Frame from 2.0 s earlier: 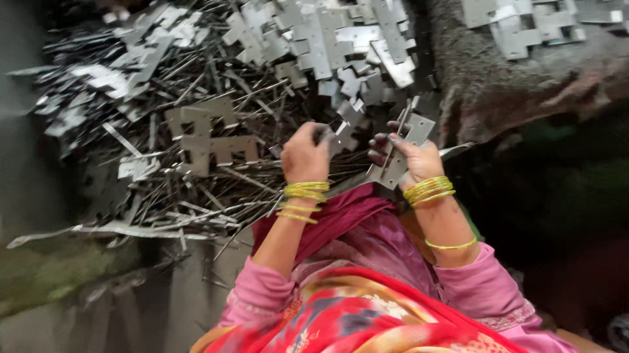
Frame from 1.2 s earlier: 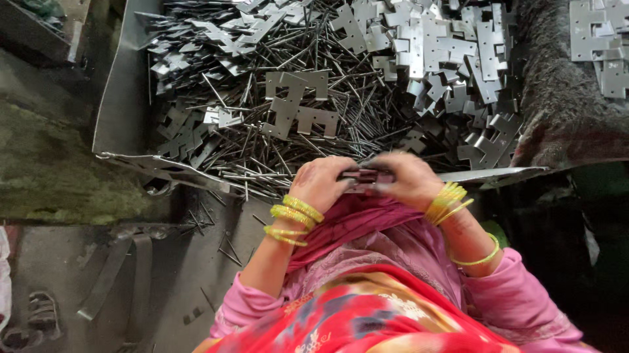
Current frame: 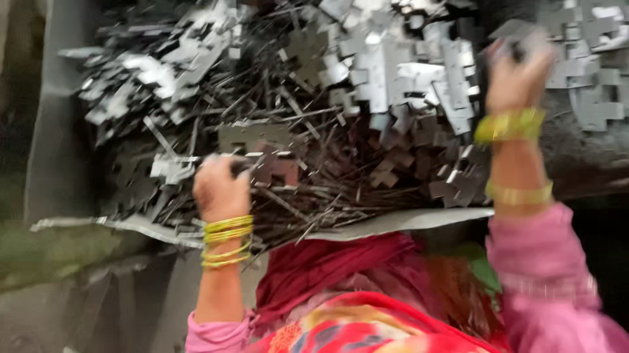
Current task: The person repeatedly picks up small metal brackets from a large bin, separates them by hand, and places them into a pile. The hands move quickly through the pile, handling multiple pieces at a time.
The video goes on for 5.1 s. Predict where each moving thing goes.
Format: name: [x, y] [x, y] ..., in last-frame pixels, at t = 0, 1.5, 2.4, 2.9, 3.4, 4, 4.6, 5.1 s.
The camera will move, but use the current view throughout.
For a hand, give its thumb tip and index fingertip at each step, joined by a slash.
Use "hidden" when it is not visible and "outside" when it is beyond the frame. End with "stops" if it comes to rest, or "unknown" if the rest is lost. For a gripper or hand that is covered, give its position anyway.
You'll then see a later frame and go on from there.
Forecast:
notched steel hinge leaf: [246, 160] [428, 209] [441, 224] [414, 219] [389, 208] [387, 196] hidden hidden
narrow steel hinge leaf: hidden hidden [397, 116] [374, 164] [376, 218] [381, 195] hidden hidden
left hand: [250, 174]/[240, 164] [404, 145]/[403, 139] [405, 135]/[403, 123] [361, 168]/[359, 157] [368, 233]/[361, 215] [352, 213]/[341, 180] [333, 216]/[338, 196] [239, 172]/[229, 133]
right hand: [483, 65]/[502, 58] [425, 191]/[414, 184] [444, 209]/[439, 195] [413, 210]/[409, 193] [381, 207]/[376, 191] [408, 207]/[405, 188] [540, 12]/[570, 2] [334, 221]/[331, 198]

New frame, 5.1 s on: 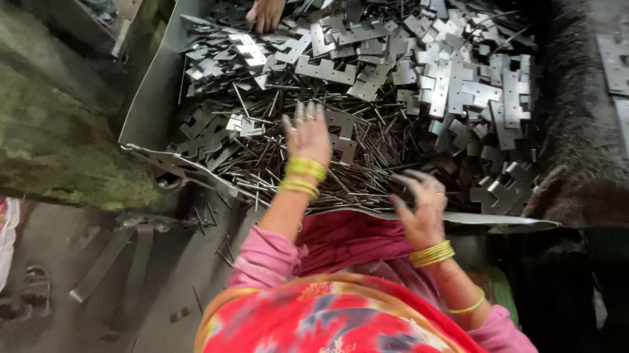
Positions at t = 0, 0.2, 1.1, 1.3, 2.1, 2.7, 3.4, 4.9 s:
notched steel hinge leaf: [335, 122] [332, 118] [431, 174] [472, 186] [463, 187] [440, 181] [567, 106] hidden
narrow steel hinge leaf: hidden hidden hidden hidden [429, 140] [425, 185] [559, 108] hidden
left hand: [316, 136]/[320, 99] [304, 118]/[311, 106] [412, 151]/[407, 135] [394, 127]/[391, 123] [423, 134]/[412, 135] [420, 190]/[408, 176] [431, 199]/[437, 186] [342, 331]/[349, 321]
right hand: [393, 197]/[398, 175] [382, 200]/[388, 177] [424, 185]/[417, 172] [460, 186]/[461, 170] [458, 176]/[455, 169] [428, 172]/[427, 165] [551, 130]/[577, 116] [491, 181]/[502, 171]

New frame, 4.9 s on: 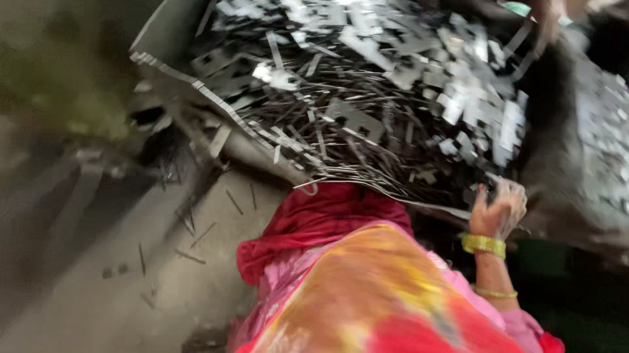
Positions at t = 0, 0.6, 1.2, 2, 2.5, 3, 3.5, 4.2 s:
bunch of steel hinge leaves: hidden hidden [215, 19] [205, 13] [213, 45] [277, 110] [333, 138] [333, 138]
left hand: [330, 293]/[336, 285] [264, 218]/[269, 214] [209, 12]/[190, 33] [212, 31]/[201, 35] [223, 58]/[203, 63] [267, 127]/[249, 123] [302, 119]/[285, 131] [253, 6]/[230, 12]
right hand: [477, 186]/[488, 179] [388, 172]/[395, 162] [381, 202]/[385, 192] [379, 195]/[380, 187] [374, 176]/[376, 173] [375, 176]/[379, 176] [375, 180]/[377, 177] [368, 204]/[371, 194]

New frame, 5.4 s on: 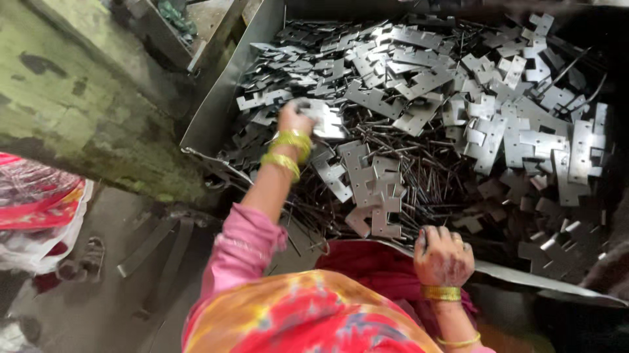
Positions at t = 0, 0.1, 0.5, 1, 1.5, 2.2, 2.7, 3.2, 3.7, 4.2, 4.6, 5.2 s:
bunch of steel hinge leaves: [320, 118] [344, 139] [355, 147] [355, 147] [355, 147] hidden hidden hidden hidden hidden hidden hidden
notched steel hinge leaf: hidden hidden hidden hidden [314, 80] [361, 154] [386, 170] stops
left hand: [318, 121]/[312, 102] [346, 147]/[330, 127] [311, 86]/[305, 96] [314, 92]/[306, 100] [317, 93]/[309, 98] [338, 138]/[332, 125] [335, 106]/[332, 88] [330, 81]/[329, 73] [299, 136]/[310, 108] [302, 109]/[311, 100] [404, 194]/[435, 165] [382, 198]/[375, 178]
right hand: [423, 234]/[427, 232] [422, 236]/[427, 233] [428, 241]/[432, 235] [427, 239]/[430, 231] [421, 237]/[425, 228] [418, 234]/[424, 236] [420, 232]/[425, 227] [422, 234]/[426, 229] [417, 233]/[421, 230] [420, 227]/[426, 230] [419, 232]/[430, 211] [449, 186]/[458, 188]

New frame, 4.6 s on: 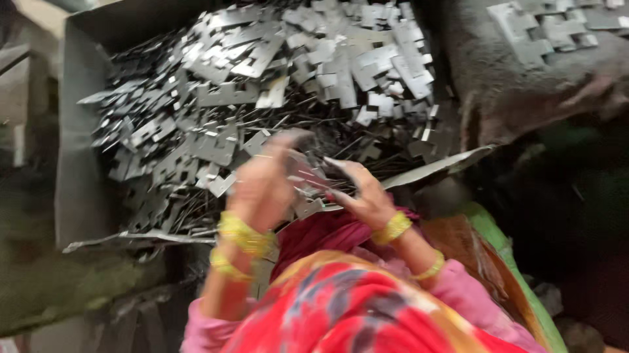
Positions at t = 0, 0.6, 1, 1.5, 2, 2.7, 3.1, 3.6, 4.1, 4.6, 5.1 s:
notched steel hinge leaf: hidden hidden hidden [477, 149] [416, 177] [380, 175] [391, 173] [466, 84] hidden hidden hidden
narrow steel hinge leaf: hidden hidden hidden hidden [335, 96] [370, 186] [386, 175] [461, 86] hidden hidden hidden
left hand: [289, 177]/[293, 137] [283, 187]/[265, 173] [289, 185]/[274, 170] [333, 112]/[322, 109] [329, 105]/[316, 107] [366, 195]/[353, 183] [340, 214]/[346, 199] [367, 187]/[358, 166] [368, 191]/[369, 175] [348, 219]/[350, 207] [261, 140]/[258, 129]
right hand: [330, 196]/[329, 171] [342, 133]/[350, 131] [353, 130]/[358, 121] [492, 127]/[482, 127] [417, 158]/[406, 154] [372, 171]/[363, 167] [381, 206]/[383, 175] [470, 107]/[484, 85] outside [297, 157]/[303, 150] [318, 169]/[322, 158]

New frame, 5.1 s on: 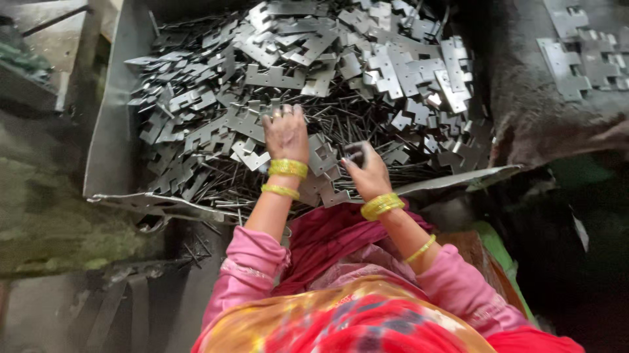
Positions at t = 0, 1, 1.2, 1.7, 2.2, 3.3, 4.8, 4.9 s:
notched steel hinge leaf: hidden [363, 138] [402, 120] [423, 166] [417, 172] [526, 22] hidden hidden
narrow steel hinge leaf: hidden hidden hidden [371, 84] [411, 173] [521, 25] hidden hidden
left hand: [293, 125]/[292, 114] [356, 184]/[359, 183] [357, 148]/[358, 142] [362, 93]/[366, 88] [416, 148]/[413, 136] [396, 164]/[391, 140] [285, 181]/[270, 168] [295, 187]/[283, 174]
right hand: [344, 161]/[348, 152] [376, 136]/[371, 132] [402, 131]/[404, 117] [419, 157]/[414, 151] [430, 155]/[408, 153] [519, 43]/[542, 38] [383, 193]/[384, 185] [385, 190]/[387, 183]

